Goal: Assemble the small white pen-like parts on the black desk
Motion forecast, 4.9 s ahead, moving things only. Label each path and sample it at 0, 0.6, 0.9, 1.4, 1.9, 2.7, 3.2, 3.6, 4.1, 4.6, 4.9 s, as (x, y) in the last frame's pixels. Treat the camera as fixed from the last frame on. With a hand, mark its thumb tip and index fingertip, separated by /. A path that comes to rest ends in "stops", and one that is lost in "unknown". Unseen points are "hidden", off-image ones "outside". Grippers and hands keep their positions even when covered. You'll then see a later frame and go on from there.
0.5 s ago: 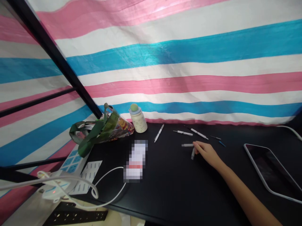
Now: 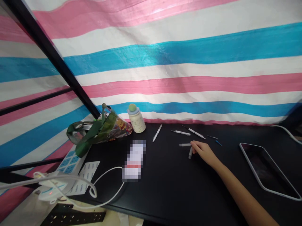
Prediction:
grey pen tube section: (191, 153) (191, 154) (191, 153) (192, 153) (191, 154) (190, 154) (198, 154) (199, 155) (197, 153) (194, 153) (194, 153)
right hand: (191, 143)/(194, 153) (191, 144)/(193, 152) (191, 142)/(192, 151) (191, 143)/(196, 153) (190, 146)/(190, 150) (193, 141)/(193, 140) (195, 140)/(199, 151) (192, 142)/(194, 147) (193, 141)/(193, 146) (194, 141)/(192, 146) (192, 142)/(191, 143)

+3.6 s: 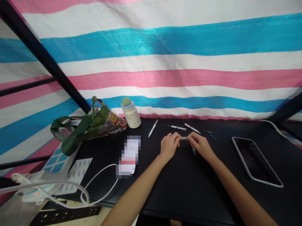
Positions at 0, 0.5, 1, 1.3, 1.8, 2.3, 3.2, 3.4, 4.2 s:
left hand: (181, 137)/(181, 141) (181, 137)/(183, 137) (181, 137)/(183, 136) (181, 136)/(182, 139) (180, 136)/(181, 140) (182, 137)/(184, 137) (182, 139)/(184, 138) (183, 139)/(185, 138) (182, 144)/(184, 146)

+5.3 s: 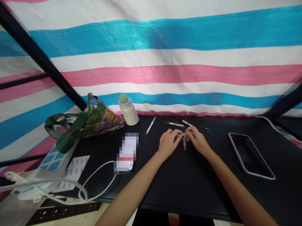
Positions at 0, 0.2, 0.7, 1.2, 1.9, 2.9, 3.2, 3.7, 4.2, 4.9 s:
grey pen tube section: (184, 144) (187, 145) (191, 146) (187, 145) (188, 145) (187, 145) (187, 145) (188, 146) stops
left hand: (182, 137)/(183, 135) (181, 135)/(182, 134) (178, 133)/(179, 135) (179, 133)/(180, 133) (178, 133)/(179, 137) (178, 133)/(177, 140) (177, 132)/(178, 138) (179, 133)/(179, 136) (182, 138)/(182, 136) (180, 139)/(181, 137)
right hand: (186, 133)/(186, 134) (187, 132)/(190, 140) (184, 136)/(184, 136) (185, 135)/(184, 135) (185, 136)/(184, 134) (185, 135)/(185, 139) (185, 136)/(184, 135) (185, 135)/(185, 136) (187, 133)/(189, 142) (187, 134)/(186, 138)

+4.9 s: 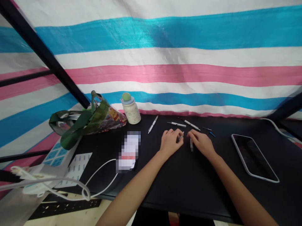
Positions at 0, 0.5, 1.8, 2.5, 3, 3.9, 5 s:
left hand: (183, 139)/(183, 137) (184, 140)/(181, 142) (182, 134)/(184, 136) (180, 131)/(181, 133) (178, 130)/(179, 132) (178, 130)/(178, 133) (180, 131)/(183, 134)
right hand: (189, 134)/(188, 138) (188, 140)/(189, 141) (187, 134)/(189, 141) (186, 135)/(188, 141) (185, 137)/(185, 134) (184, 138)/(185, 137) (186, 136)/(187, 144)

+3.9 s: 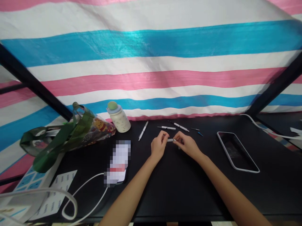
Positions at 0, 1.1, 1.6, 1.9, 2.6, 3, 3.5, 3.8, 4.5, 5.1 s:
left hand: (168, 135)/(168, 137) (169, 136)/(172, 138) (173, 139)/(174, 138) (174, 140)/(175, 140) (174, 143)/(175, 142) (173, 142)/(174, 140) (173, 143)/(173, 141) (173, 142)/(173, 140) (174, 143)/(174, 141) (171, 143)/(174, 144)
right hand: (174, 142)/(175, 141) (175, 140)/(177, 147) (175, 138)/(176, 141) (176, 139)/(179, 145) (177, 138)/(181, 144) (176, 140)/(178, 143) stops

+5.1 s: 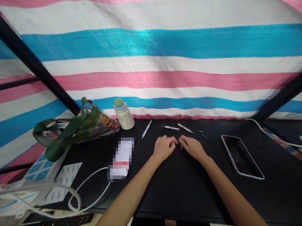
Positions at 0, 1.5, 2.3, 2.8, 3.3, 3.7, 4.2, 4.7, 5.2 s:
left hand: (174, 143)/(177, 144) (174, 138)/(177, 136) (173, 135)/(173, 136) (173, 136)/(174, 137) (173, 135)/(173, 139) (171, 133)/(172, 135) (170, 133)/(172, 132) (172, 135)/(173, 134) (174, 136)/(175, 136)
right hand: (180, 141)/(180, 144) (183, 135)/(182, 139) (179, 139)/(179, 136) (179, 140)/(179, 136) (180, 139)/(179, 138) stops

